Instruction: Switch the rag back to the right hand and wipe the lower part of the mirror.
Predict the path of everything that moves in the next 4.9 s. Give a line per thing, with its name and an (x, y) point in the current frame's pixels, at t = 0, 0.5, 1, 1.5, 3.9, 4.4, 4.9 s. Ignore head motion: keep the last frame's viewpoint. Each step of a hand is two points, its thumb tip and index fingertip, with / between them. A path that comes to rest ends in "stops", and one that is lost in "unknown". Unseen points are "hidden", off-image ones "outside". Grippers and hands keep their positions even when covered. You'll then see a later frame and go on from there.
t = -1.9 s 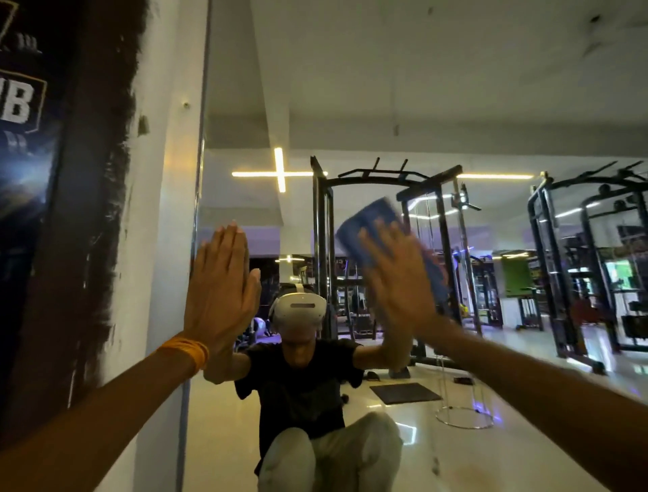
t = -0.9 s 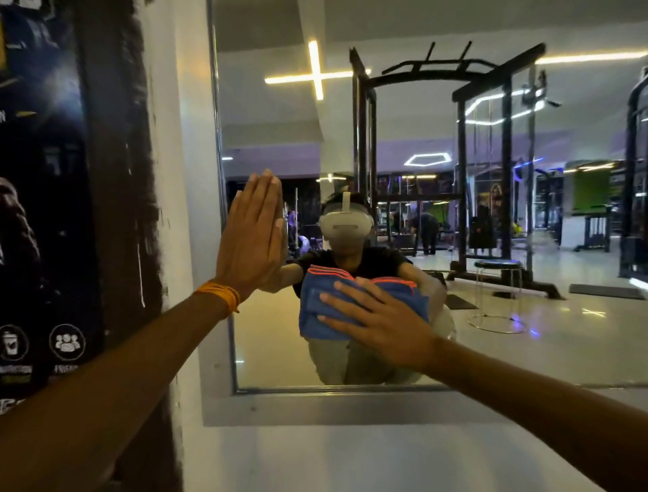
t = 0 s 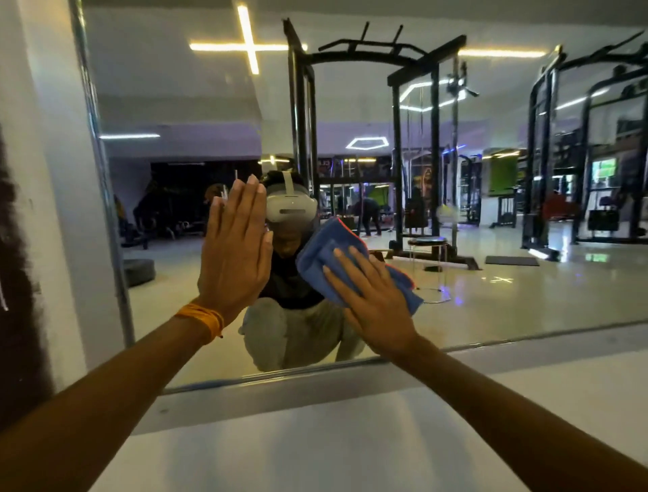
blue rag with red trim: (354, 268) (400, 287) (422, 281) (439, 271) hidden hidden (270, 75)
left hand: (266, 229)/(255, 186) (314, 259)/(300, 219) (301, 286)/(289, 245) (296, 288)/(284, 248) unknown
right hand: (334, 295)/(327, 264) (387, 307)/(380, 277) (404, 301)/(402, 270) (428, 287)/(430, 255) unknown

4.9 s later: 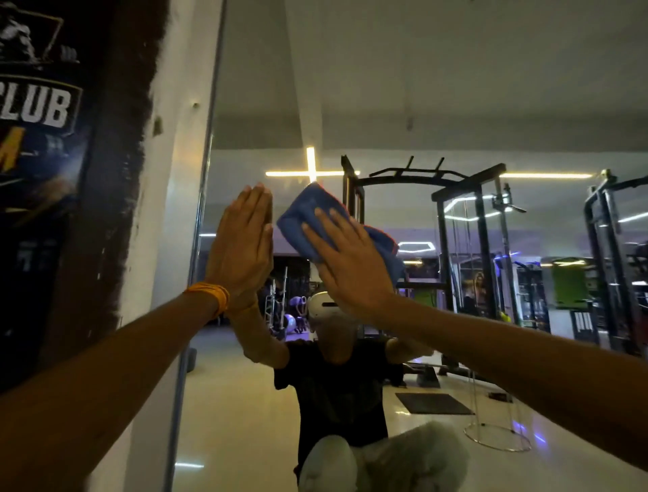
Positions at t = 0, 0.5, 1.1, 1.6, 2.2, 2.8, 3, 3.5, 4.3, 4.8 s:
blue rag with red trim: (336, 238) (370, 309) (475, 390) outside (638, 485) (594, 488) outside (635, 460) outside outside
left hand: (270, 222)/(259, 190) (271, 263)/(253, 229) (349, 355)/(343, 309) (458, 410)/(448, 360) (488, 412)/(475, 362) (463, 447)/(453, 396) (451, 454)/(443, 404) (454, 436)/(440, 386) (454, 434)/(444, 382) (451, 443)/(441, 391)
right hand: (311, 269)/(304, 229) (351, 330)/(336, 293) (456, 415)/(448, 374) (644, 452)/outside (585, 477)/(586, 429) outside/(549, 453) (618, 466)/(631, 427) (615, 429)/(644, 403) outside/(603, 486) outside/(626, 466)

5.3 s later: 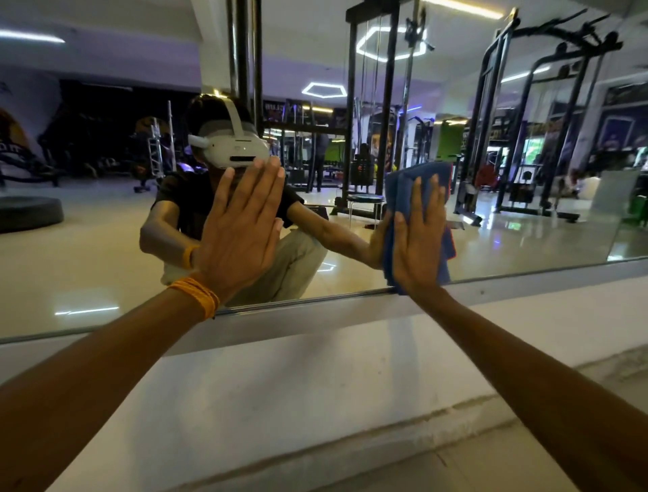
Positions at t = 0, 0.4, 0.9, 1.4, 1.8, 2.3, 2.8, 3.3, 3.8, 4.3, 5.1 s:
blue rag with red trim: (419, 225) (428, 134) (474, 75) (519, 164) (501, 182) (489, 182) (458, 91) (419, 26) outside outside outside
left hand: (279, 215)/(274, 166) (285, 157)/(274, 98) (311, 98)/(299, 32) (350, 130)/(338, 74) (350, 167)/(344, 119) (354, 170)/(343, 121) (325, 48)/outside (317, 3)/outside outside outside outside
right hand: (401, 210)/(422, 178) (419, 106)/(444, 73) (471, 34)/(501, 10) (521, 155)/(564, 129) (487, 170)/(501, 139) (469, 164)/(488, 135) (435, 68)/(458, 25) (388, 13)/outside outside outside outside

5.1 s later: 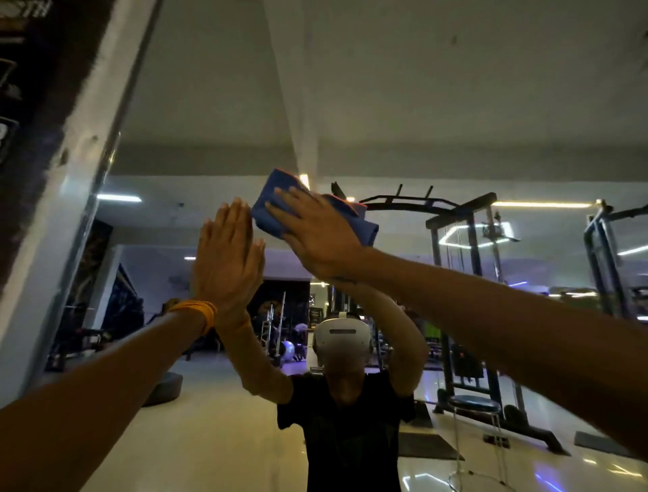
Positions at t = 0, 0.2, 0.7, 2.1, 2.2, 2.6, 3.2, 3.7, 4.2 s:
blue rag with red trim: (312, 215) (406, 152) (418, 202) outside outside outside outside outside outside
left hand: (259, 238)/(241, 206) (255, 244)/(240, 211) (250, 282)/(236, 246) (446, 438)/(423, 381) (473, 459)/(450, 399) outside/(458, 454) outside outside outside
right hand: (277, 233)/(263, 202) (349, 173)/(340, 135) (386, 190)/(393, 162) unknown

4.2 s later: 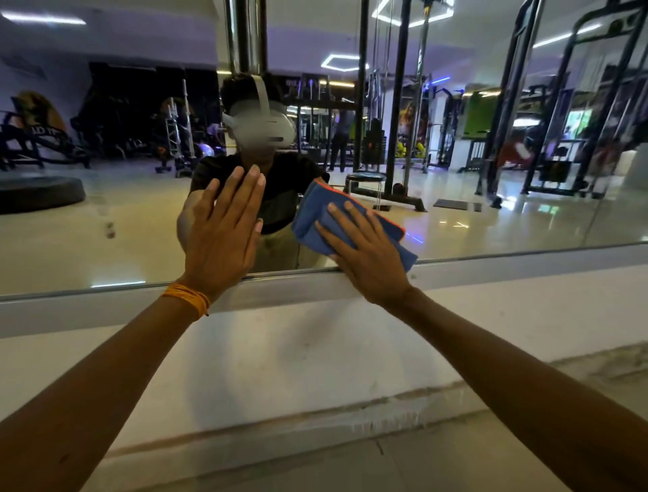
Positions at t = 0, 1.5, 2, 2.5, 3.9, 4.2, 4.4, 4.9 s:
blue rag with red trim: (351, 227) (401, 75) (389, 12) (402, 62) (448, 216) (454, 223) (485, 214) (473, 188)
left hand: (258, 217)/(253, 174) (260, 51)/outside outside (304, 19)/outside (360, 188)/(350, 142) (355, 207)/(344, 164) (345, 218)/(342, 175) (336, 194)/(329, 148)
right hand: (334, 247)/(326, 215) (387, 33)/outside outside (369, 72)/(380, 13) (430, 231)/(447, 194) (427, 230)/(445, 194) (467, 219)/(484, 187) (455, 185)/(476, 157)

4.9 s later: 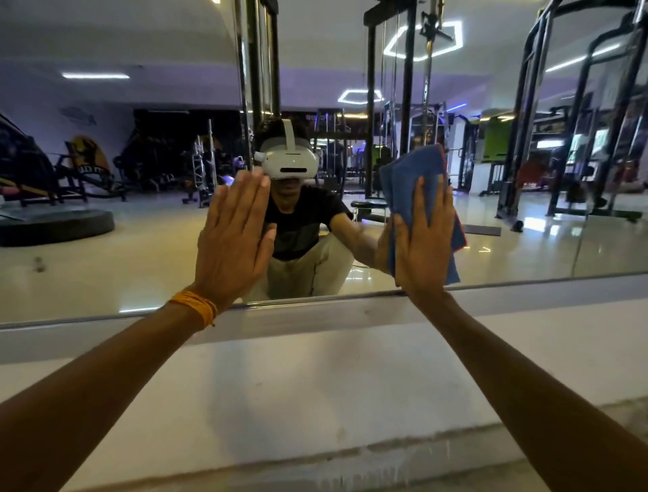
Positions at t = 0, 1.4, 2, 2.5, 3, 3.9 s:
blue rag with red trim: (421, 215) outside outside outside (200, 5) (413, 182)
left hand: (271, 224)/(258, 178) outside (162, 51)/outside (116, 29)/outside (79, 34)/outside (265, 175)/(253, 128)
right hand: (400, 211)/(423, 182) outside outside (210, 6)/outside (174, 16)/outside (379, 200)/(389, 161)

